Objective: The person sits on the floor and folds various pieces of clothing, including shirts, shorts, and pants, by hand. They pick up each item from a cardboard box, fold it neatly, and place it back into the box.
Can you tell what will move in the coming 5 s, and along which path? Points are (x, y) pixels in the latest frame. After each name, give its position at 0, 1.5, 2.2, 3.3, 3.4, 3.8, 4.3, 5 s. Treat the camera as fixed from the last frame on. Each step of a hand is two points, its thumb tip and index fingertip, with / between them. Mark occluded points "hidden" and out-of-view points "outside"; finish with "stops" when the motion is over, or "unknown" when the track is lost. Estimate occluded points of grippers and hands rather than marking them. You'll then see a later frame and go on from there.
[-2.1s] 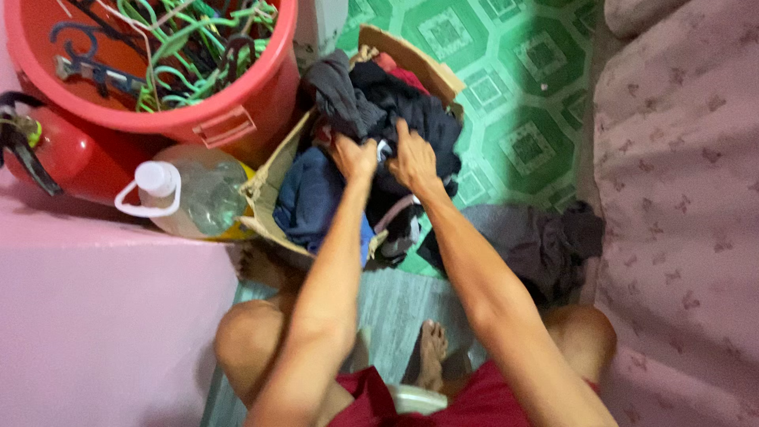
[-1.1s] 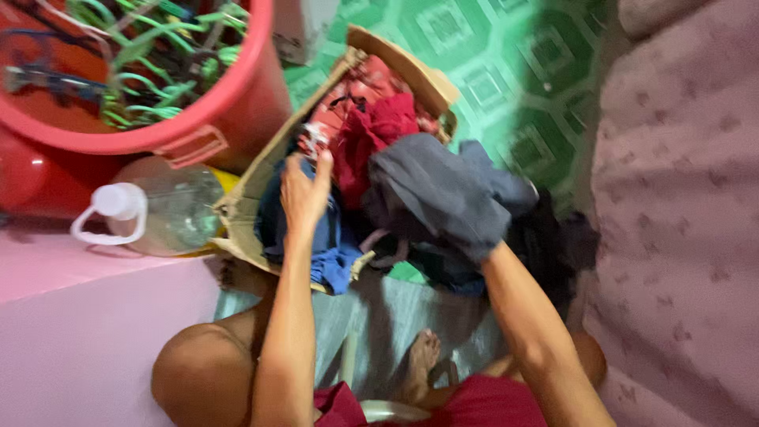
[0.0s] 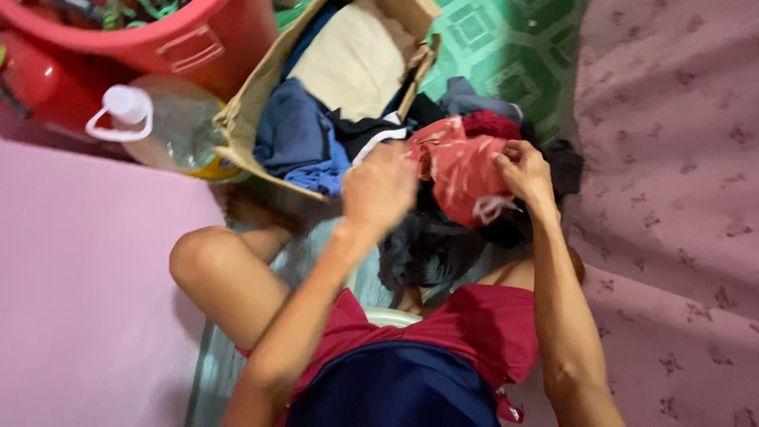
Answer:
coral patterned shorts: (460, 168) (448, 258) stops
blue shorts: (318, 173) (470, 229) (427, 202) (371, 227) stops
indigo blue garment: (291, 128) (508, 134) (554, 192) (405, 140) stops
black and white garment: (368, 134) (368, 134) (368, 134) (421, 154) (457, 164) (430, 191) (430, 191) hidden
navy patterned garment: hidden (296, 137) (296, 137) (296, 137) (296, 137) (296, 137) (306, 139) (563, 179)
left hand: (410, 160)/(398, 154) (477, 182)/(468, 174) (425, 106)/(409, 123) (336, 145)/(340, 149) (335, 144)/(339, 147) (334, 149)/(337, 151) (361, 164)/(335, 139) (515, 203)/(521, 179)
right hand: (494, 155)/(508, 142) (514, 184)/(511, 181) (541, 182)/(543, 156) (474, 110)/(467, 112) (505, 121)/(502, 119) (353, 137)/(359, 137) (350, 134)/(363, 148) (720, 135)/(690, 134)

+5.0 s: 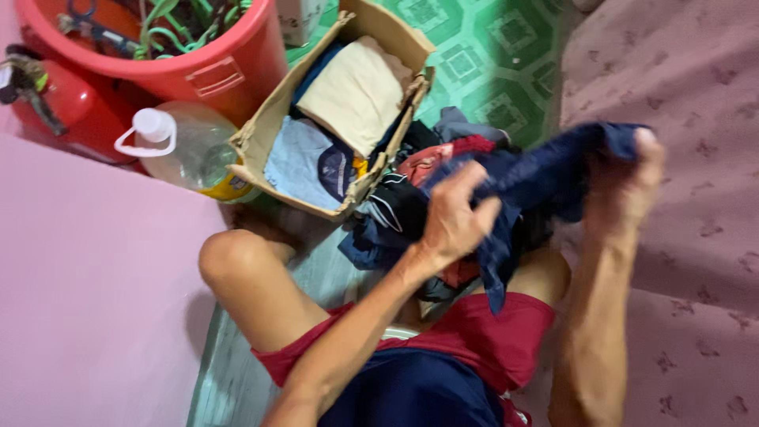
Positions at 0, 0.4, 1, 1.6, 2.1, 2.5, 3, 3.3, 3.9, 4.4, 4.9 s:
navy patterned garment: (534, 184) (450, 174) stops
beige garment: (356, 93) (356, 93) (356, 93) (355, 89) (421, 178) (490, 164) (480, 138) stops
teal garment: (314, 74) (314, 74) (314, 74) (314, 74) (314, 74) (314, 74) (314, 74) (314, 74) (444, 128) (441, 159) (422, 129)
left hand: (491, 195)/(495, 175) (385, 146)/(379, 115) (342, 149)/(332, 137) (332, 146)/(319, 131) (370, 98)/(372, 116) (362, 169)/(357, 155) (323, 150)/(311, 138) (320, 129)/(307, 121) (409, 140)/(407, 113) (377, 119)/(364, 103) (329, 129)/(317, 125)
right hand: (648, 137)/(626, 138) (458, 140)/(451, 124) (347, 127)/(354, 128) (364, 120)/(367, 124) (477, 96)/(459, 104) (549, 135)/(554, 133) (341, 120)/(342, 115) (333, 129)/(335, 116) (474, 83)/(451, 89) (434, 105)/(437, 95) (341, 122)/(341, 114)

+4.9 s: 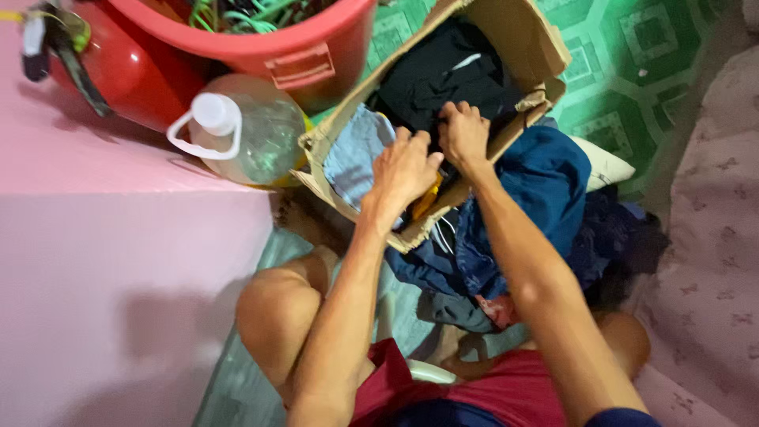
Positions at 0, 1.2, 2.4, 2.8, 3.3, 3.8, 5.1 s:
navy and light blue shirt: (359, 154) (359, 154) (590, 241) (674, 261) (544, 225) stops
left hand: (440, 156)/(424, 144) (412, 150)/(409, 135) (707, 287)/(714, 250) (593, 256)/(591, 233) (593, 245)/(601, 191) (399, 150)/(394, 144) (388, 169)/(388, 164)
right hand: (441, 126)/(444, 115) (460, 156)/(459, 153) (648, 310)/(642, 294) outside (747, 326)/outside (459, 169)/(450, 154) (430, 165)/(434, 157)

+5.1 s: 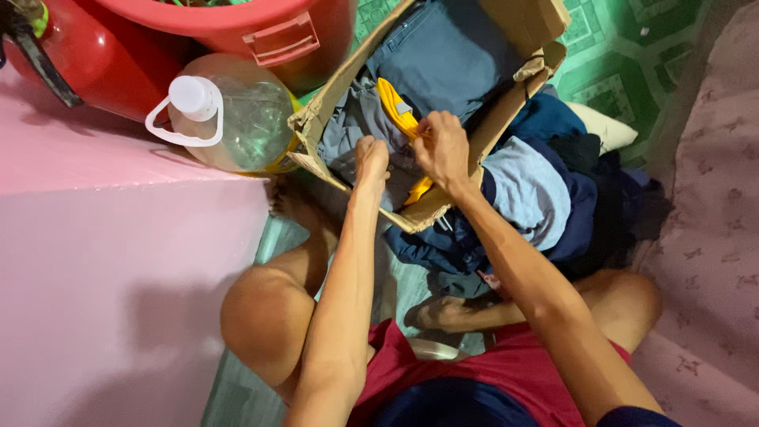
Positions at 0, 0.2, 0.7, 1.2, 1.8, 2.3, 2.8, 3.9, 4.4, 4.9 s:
gray buttoned shirt: (362, 133) (362, 133) (382, 124) (439, 182) (672, 241) (560, 217) (425, 273) stops
yellow and gray shirt: (401, 113) (401, 113) (401, 113) (401, 113) (401, 113) (401, 113) (401, 113) (488, 173) (615, 281) (532, 232)
left hand: (380, 147)/(380, 143) (363, 143)/(367, 140) (394, 135)/(370, 144) (540, 238)/(553, 225) (538, 242)/(541, 240) (645, 172)/(657, 168) (449, 146)/(446, 143) (420, 195)/(418, 176) (614, 308)/(620, 259) (637, 256)/(607, 225)
right hand: (421, 139)/(426, 130) (394, 156)/(405, 141) (416, 179)/(423, 188) (519, 245)/(528, 223) outside outside (516, 219)/(518, 231) (566, 184)/(548, 191) outside (619, 285)/(604, 269)

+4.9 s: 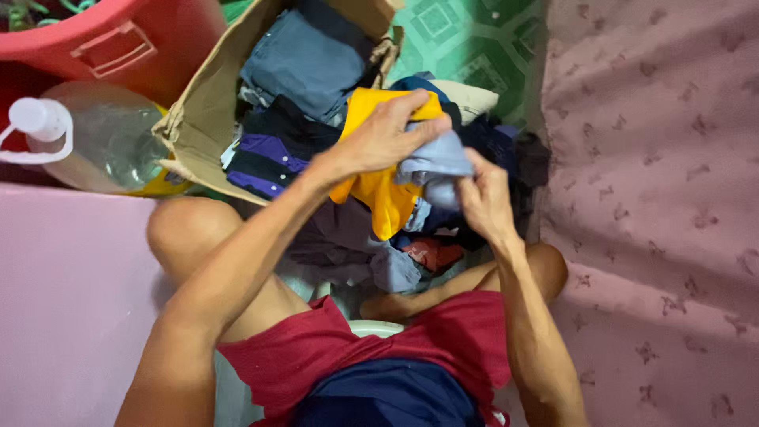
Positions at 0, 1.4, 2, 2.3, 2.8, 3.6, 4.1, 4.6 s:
yellow and gray shirt: (391, 154) (361, 121) stops
purple and black striped shirt: (275, 152) (275, 152) (291, 131) (350, 69) (526, 150) (402, 168) stops
left hand: (438, 128)/(421, 116) (201, 109)/(184, 108) (232, 111)/(211, 101) (280, 129)/(268, 117) (405, 192)/(413, 181) (319, 57)/(331, 67) (272, 132)/(282, 134) (244, 144)/(258, 148)
right hand: (455, 168)/(444, 161) (284, 127)/(277, 123) (291, 114)/(301, 115) (417, 28)/(429, 39) (681, 88)/(659, 62) (392, 162)/(393, 147) (297, 113)/(292, 108) (270, 132)/(267, 112)

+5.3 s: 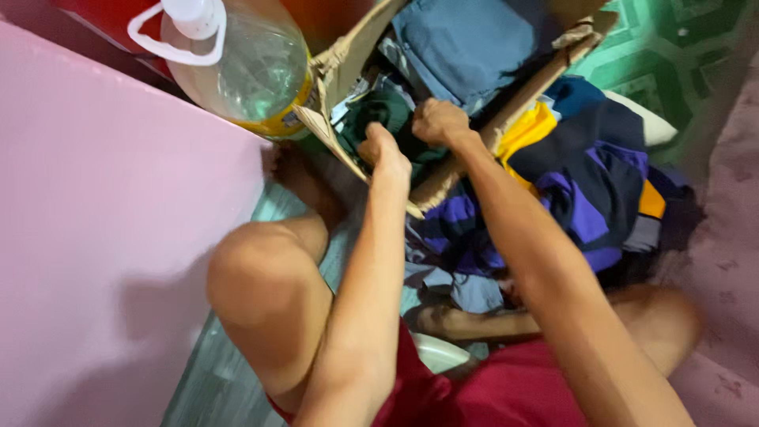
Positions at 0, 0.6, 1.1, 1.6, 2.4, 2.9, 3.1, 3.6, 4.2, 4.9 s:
dark green shorts: (391, 125) (560, 178) (704, 221) outside (612, 176) stops
gray shorts with striped waistband: hidden (398, 151) (398, 151) (398, 151) (398, 151) (398, 151) (389, 146) (448, 132) (718, 375) outside
left hand: (371, 119)/(376, 126) (542, 191)/(558, 161) (690, 162)/(728, 106) outside (393, 94)/(375, 88) (365, 126)/(360, 120) (377, 130)/(371, 116) (433, 145)/(421, 102) (700, 311)/(683, 259) (693, 277)/(676, 247)
right hand: (418, 122)/(420, 124) (622, 218)/(600, 195) outside outside (545, 205)/(528, 185) (389, 123)/(387, 107) (391, 117)/(401, 99) (479, 106)/(463, 106) (617, 304)/(623, 285) (694, 357)/outside

